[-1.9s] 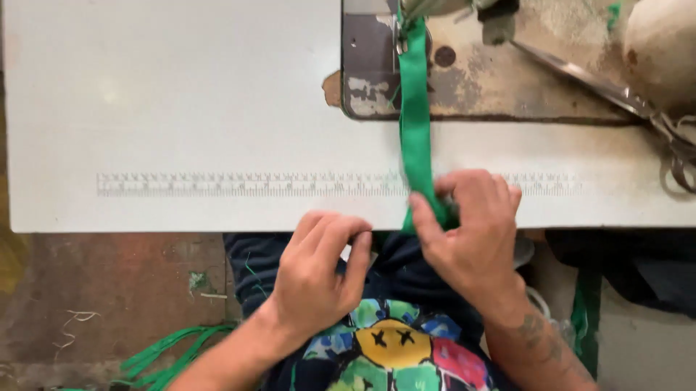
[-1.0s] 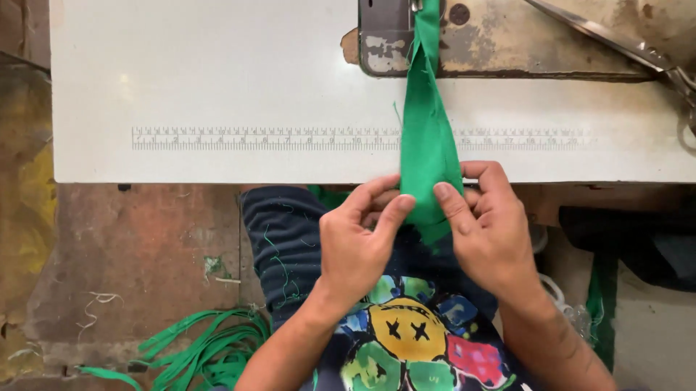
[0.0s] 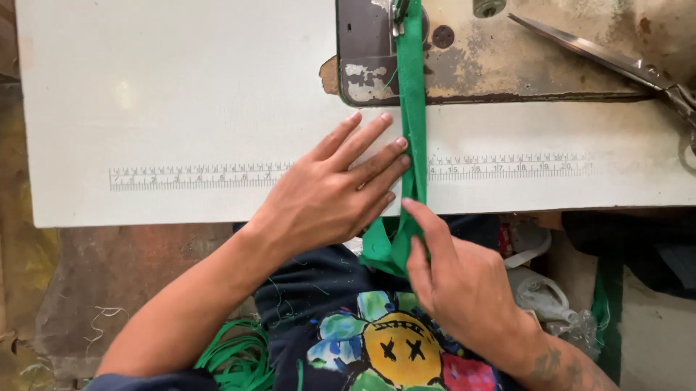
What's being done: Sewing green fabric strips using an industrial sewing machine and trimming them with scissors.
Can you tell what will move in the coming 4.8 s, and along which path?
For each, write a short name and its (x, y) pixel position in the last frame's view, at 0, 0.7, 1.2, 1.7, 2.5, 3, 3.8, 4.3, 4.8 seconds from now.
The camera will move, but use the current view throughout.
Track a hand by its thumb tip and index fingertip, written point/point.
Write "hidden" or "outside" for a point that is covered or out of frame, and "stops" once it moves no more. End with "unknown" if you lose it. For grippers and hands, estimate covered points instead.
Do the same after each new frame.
green fabric strip: (413, 136) (412, 116) (406, 120) (406, 96) (395, 139) (418, 173) (413, 146) (420, 136) (417, 147)
green fabric strip: hidden hidden hidden hidden hidden (383, 290) (277, 278) (279, 261) (279, 261)
large metal scissors: (644, 74) (644, 74) (644, 74) (644, 74) (572, 46) (508, 244) (568, 150) (644, 82) (644, 82)
left hand: (397, 199)/(409, 158) (392, 200)/(413, 149) (387, 207)/(401, 169) (385, 193)/(402, 161) (364, 172)/(358, 157) (395, 295)/(374, 305) (227, 282)/(189, 268) (438, 255)/(421, 272) (398, 216)/(384, 189)
right hand: (411, 243)/(406, 202) (409, 184)/(413, 107) (402, 189)/(403, 115) (402, 186)/(398, 112) (494, 58)/(541, 5) (513, 262)/(512, 240) (559, 187)/(558, 156) (450, 186)/(457, 143) (436, 201)/(444, 184)

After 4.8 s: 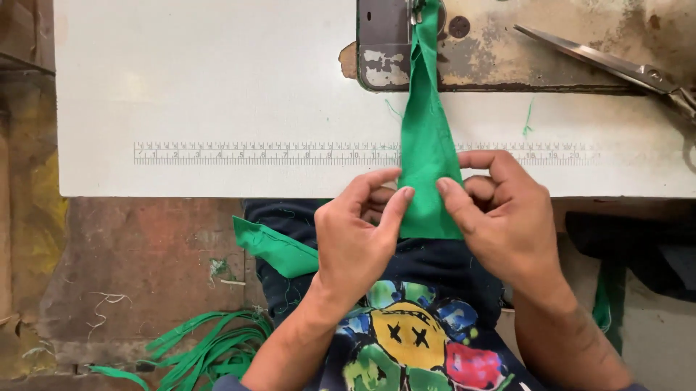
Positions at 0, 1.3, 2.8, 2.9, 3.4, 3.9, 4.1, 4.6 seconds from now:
green fabric strip: (427, 136) (423, 111) (425, 90) (422, 85) (421, 101) (425, 94) (428, 93) (427, 87)
left hand: (409, 194)/(396, 169) (404, 160)/(418, 127) (403, 106)/(422, 83) (402, 109)/(413, 82) (416, 176)/(398, 182) (409, 190)/(417, 177) (412, 215)/(420, 172) (409, 232)/(425, 179)
right hand: (446, 183)/(454, 166) (415, 213)/(413, 196) (427, 111)/(434, 40) (421, 146)/(459, 78) (441, 153)/(450, 149) (429, 164)/(438, 165) (429, 174)/(436, 165) (426, 183)/(435, 175)

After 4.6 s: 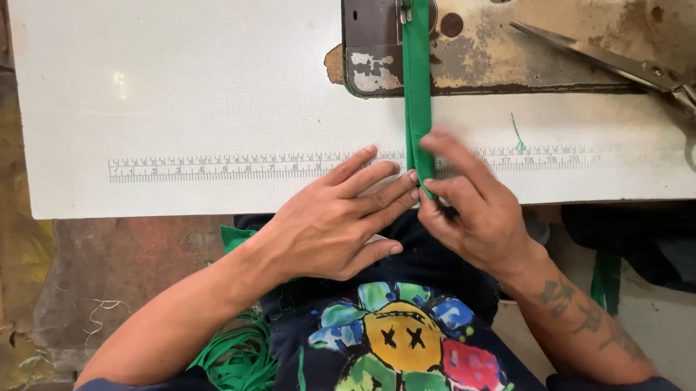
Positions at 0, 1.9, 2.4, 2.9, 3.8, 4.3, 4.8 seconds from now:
green fabric strip: (418, 98) (419, 13) outside (423, 11) stops
green fabric strip: (236, 238) (236, 238) (236, 238) (236, 238) (292, 269) (279, 264) (463, 162)
right hand: (419, 195)/(428, 188) (404, 118)/(404, 57) (385, 130)/(412, 15) (462, 216)/(450, 195) (362, 259)/(343, 250) (553, 274)/(538, 232) (457, 219)/(487, 192)

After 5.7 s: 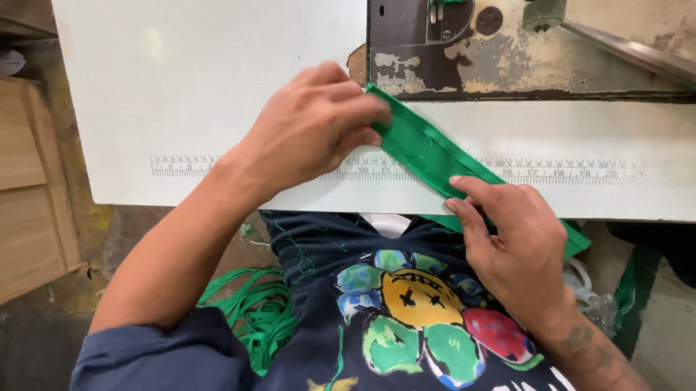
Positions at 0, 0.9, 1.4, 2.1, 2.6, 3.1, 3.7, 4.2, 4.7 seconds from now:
green fabric strip: (446, 163) (421, 141) (416, 142) (358, 138) (412, 209) (420, 226) stops
left hand: (383, 138)/(376, 128) (354, 162)/(350, 135) (392, 176)/(370, 141) (356, 117)/(336, 77) (408, 188)/(397, 148) (416, 189)/(408, 147) (416, 186)/(417, 141) stops
right hand: (454, 202)/(455, 185) (456, 195)/(409, 164) (458, 199)/(413, 168) (353, 202)/(346, 167) (435, 234)/(435, 203) (428, 176)/(432, 151) (429, 173)/(421, 137) (423, 173)/(423, 130) (427, 171)/(420, 127)

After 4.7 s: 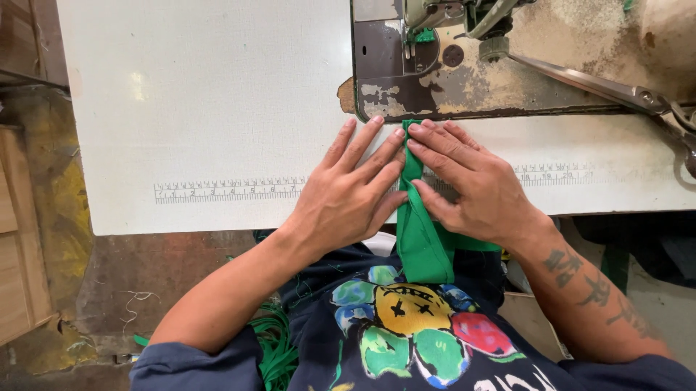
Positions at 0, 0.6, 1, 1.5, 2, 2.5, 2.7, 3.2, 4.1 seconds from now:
green fabric strip: (418, 223) (422, 212) (429, 170) (431, 170) (435, 179) (428, 190) (426, 197) (425, 186) (417, 198)
left hand: (412, 194)/(403, 155) (416, 183)/(408, 141) (421, 131)/(412, 89) (422, 124)/(411, 81) (423, 124)/(415, 79) (405, 238)/(397, 215) (415, 239)/(410, 222) (416, 243)/(425, 226) (398, 194)/(418, 173)
right hand: (415, 181)/(407, 142) (418, 171)/(407, 128) (431, 118)/(419, 67) (429, 112)/(420, 48) (430, 103)/(420, 45) (435, 225)/(455, 177) (438, 229)/(428, 202) (436, 233)/(410, 200) (425, 181)/(430, 126)

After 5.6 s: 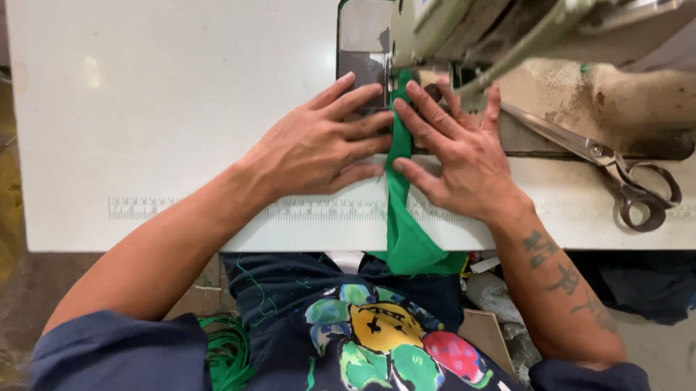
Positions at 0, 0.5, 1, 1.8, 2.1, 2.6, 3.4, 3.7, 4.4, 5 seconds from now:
green fabric strip: (400, 195) (404, 227) (397, 218) (395, 245) (396, 237) (391, 215) (395, 212) (403, 241) (399, 217) (403, 215)
left hand: (380, 177)/(399, 140) (390, 272)/(387, 261) (385, 275)/(385, 261) (385, 236)/(395, 207) (380, 240)/(394, 210) (379, 202)/(393, 176) (368, 180)/(376, 159) (387, 273)/(379, 250) (379, 246)/(387, 233) (377, 233)/(396, 210)
right hand: (397, 164)/(399, 101) (407, 254)/(425, 208) (402, 266)/(385, 227) (394, 224)/(392, 172) (388, 233)/(391, 173) (391, 199)/(391, 140) (372, 249)/(400, 221) (415, 266)/(423, 227) (408, 269)/(385, 225) (406, 268)/(387, 229)

